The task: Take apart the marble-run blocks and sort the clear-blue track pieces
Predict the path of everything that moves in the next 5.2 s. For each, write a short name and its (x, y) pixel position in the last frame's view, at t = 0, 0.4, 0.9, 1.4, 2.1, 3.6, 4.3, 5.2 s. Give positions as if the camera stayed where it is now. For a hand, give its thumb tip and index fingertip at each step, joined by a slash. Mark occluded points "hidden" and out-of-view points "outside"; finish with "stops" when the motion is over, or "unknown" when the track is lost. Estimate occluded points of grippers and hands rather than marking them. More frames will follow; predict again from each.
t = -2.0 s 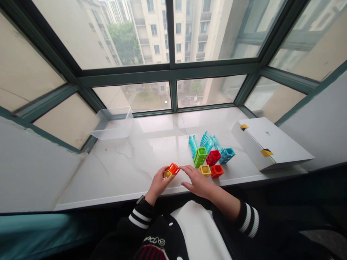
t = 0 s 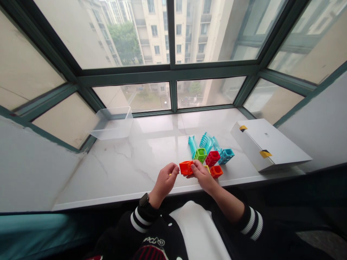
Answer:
orange cube block: (187, 168) (183, 173) (184, 172) (189, 168) (217, 164) (221, 168) stops
left hand: (178, 167)/(178, 174) (183, 174)/(180, 176) (180, 174)/(182, 170) (187, 176)/(183, 166) (186, 173)/(184, 163) (171, 179)/(172, 170) (170, 177)/(173, 170) (170, 176)/(170, 167)
right hand: (191, 164)/(189, 167) (185, 175)/(186, 165) (185, 176)/(185, 164) (187, 177)/(187, 158) (210, 171)/(211, 155) (214, 175)/(216, 164) stops

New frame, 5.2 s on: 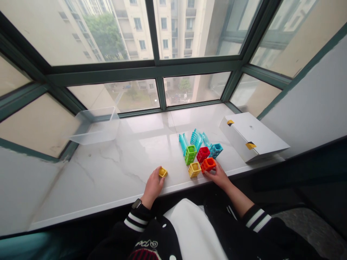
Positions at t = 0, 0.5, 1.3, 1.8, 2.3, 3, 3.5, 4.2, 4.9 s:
yellow cube block: (163, 173) (165, 169) (175, 167) (181, 169) (197, 163) stops
left hand: (163, 177)/(162, 168) (163, 170)/(160, 164) (172, 173)/(172, 162) (177, 173)/(177, 166) (185, 177)/(182, 164) (190, 176)/(189, 163) (195, 172)/(195, 163) stops
right hand: (206, 172)/(209, 160) (231, 164)/(232, 155) (181, 173)/(177, 161) (187, 173)/(182, 161) (202, 167)/(199, 158) stops

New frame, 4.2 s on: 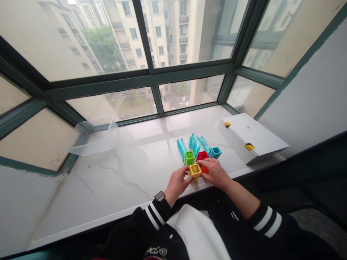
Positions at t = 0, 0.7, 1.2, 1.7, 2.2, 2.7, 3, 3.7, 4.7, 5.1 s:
left hand: (194, 178)/(193, 169) (192, 179)/(192, 170) (164, 183)/(165, 177) (148, 192)/(146, 185) stops
right hand: (200, 173)/(196, 164) (200, 173)/(195, 164) (201, 175)/(196, 162) (221, 164)/(218, 161) (226, 159)/(226, 158) (220, 165)/(222, 161) (221, 165)/(222, 161) (220, 166)/(222, 161) (207, 161)/(204, 155) (204, 165)/(204, 157)

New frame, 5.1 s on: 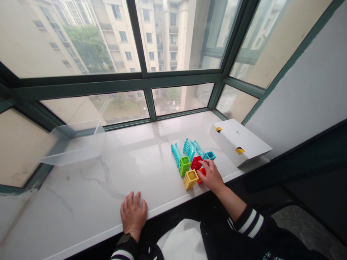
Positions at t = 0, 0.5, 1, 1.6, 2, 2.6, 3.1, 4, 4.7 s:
orange cube block: (202, 174) (199, 177) (221, 168) (163, 201) (155, 187) (158, 185) (157, 182) (157, 182) hidden
red cube block: (197, 161) (198, 164) (219, 158) (161, 185) (151, 178) (155, 176) (154, 174) (154, 174) hidden
red and orange block pair: hidden hidden (213, 164) (152, 194) (145, 186) (149, 183) (148, 181) (148, 181) (149, 177)
red and orange block pair: hidden hidden (206, 168) (139, 202) (136, 192) (141, 188) (140, 187) hidden (136, 187)
yellow cube block: hidden hidden hidden hidden hidden (178, 190) (156, 193) (143, 175) (139, 180)
yellow cube block: hidden hidden hidden hidden hidden (182, 189) (165, 190) (162, 186) hidden
left hand: (142, 201)/(139, 193) (141, 201)/(139, 193) (142, 201)/(139, 193) (130, 200)/(132, 186) (137, 186)/(130, 186) (145, 189)/(139, 181) (156, 199)/(157, 186) (145, 177)/(143, 165) (143, 189)/(141, 171)
right hand: (199, 170)/(199, 162) (197, 168)/(200, 166) (217, 164)/(218, 162) (161, 193)/(159, 190) (171, 199)/(167, 184) (188, 187)/(189, 176) (165, 199)/(164, 186) (163, 192)/(164, 180) (151, 185)/(149, 167)

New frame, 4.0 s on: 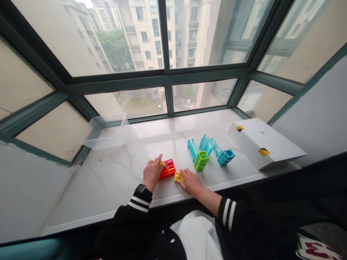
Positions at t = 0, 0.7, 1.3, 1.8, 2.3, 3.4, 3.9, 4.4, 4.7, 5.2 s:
red and orange block pair: (165, 169) (166, 167) (167, 166) (167, 164) (155, 148) stops
yellow cube block: (162, 164) (157, 168) (160, 167) (161, 162) (164, 163) (162, 170) (159, 168) (148, 168) (141, 179) hidden
yellow cube block: (178, 177) hidden hidden hidden hidden (165, 171) stops
left hand: (163, 166)/(161, 155) (160, 177)/(159, 161) (156, 171)/(159, 156) (160, 165)/(158, 160) (166, 164)/(162, 159) (155, 176)/(161, 165) (155, 167)/(158, 163) (145, 169)/(146, 164) (137, 177)/(138, 171) (155, 175)/(151, 170)
right hand: (178, 182)/(179, 171) (168, 175)/(166, 159) (169, 173)/(167, 158) (168, 171)/(170, 155) (168, 168)/(168, 157) (170, 168)/(167, 166) (167, 171)/(165, 163) (169, 169)/(168, 168) (170, 169)/(167, 165) (171, 167)/(169, 160)

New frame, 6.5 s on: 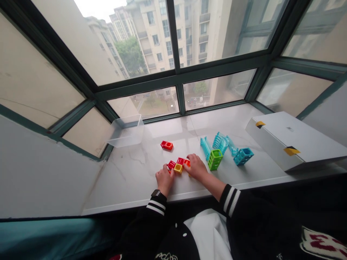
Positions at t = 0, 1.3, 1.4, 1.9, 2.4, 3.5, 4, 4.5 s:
green cube block: (217, 155) (209, 162) (207, 161) (195, 165) (193, 169) (193, 160) (194, 165) (194, 165)
green cube block: hidden (192, 167) (190, 165) (167, 160) (171, 158) (169, 160) stops
green cube block: hidden (198, 165) (195, 164) (186, 165) (183, 168) (163, 170) stops
green cube block: hidden (204, 163) (202, 162) (192, 165) (189, 168) (179, 176) (182, 181) hidden
blue block tower: (243, 157) (243, 157) (243, 157) (243, 157) (243, 157) (243, 157) (243, 157) (232, 164)
left hand: (171, 170)/(167, 166) (197, 172)/(194, 159) (192, 169)/(192, 159) (170, 161)/(168, 155) (175, 157)/(172, 150) (181, 178)/(180, 169) (181, 185)/(185, 172) (197, 180)/(197, 167)
right hand: (186, 165)/(187, 160) (208, 167)/(205, 158) (204, 167)/(203, 158) (193, 169)/(194, 162) (190, 173)/(190, 165) (192, 164)/(193, 157) (200, 161)/(197, 154) (232, 165)/(232, 157)

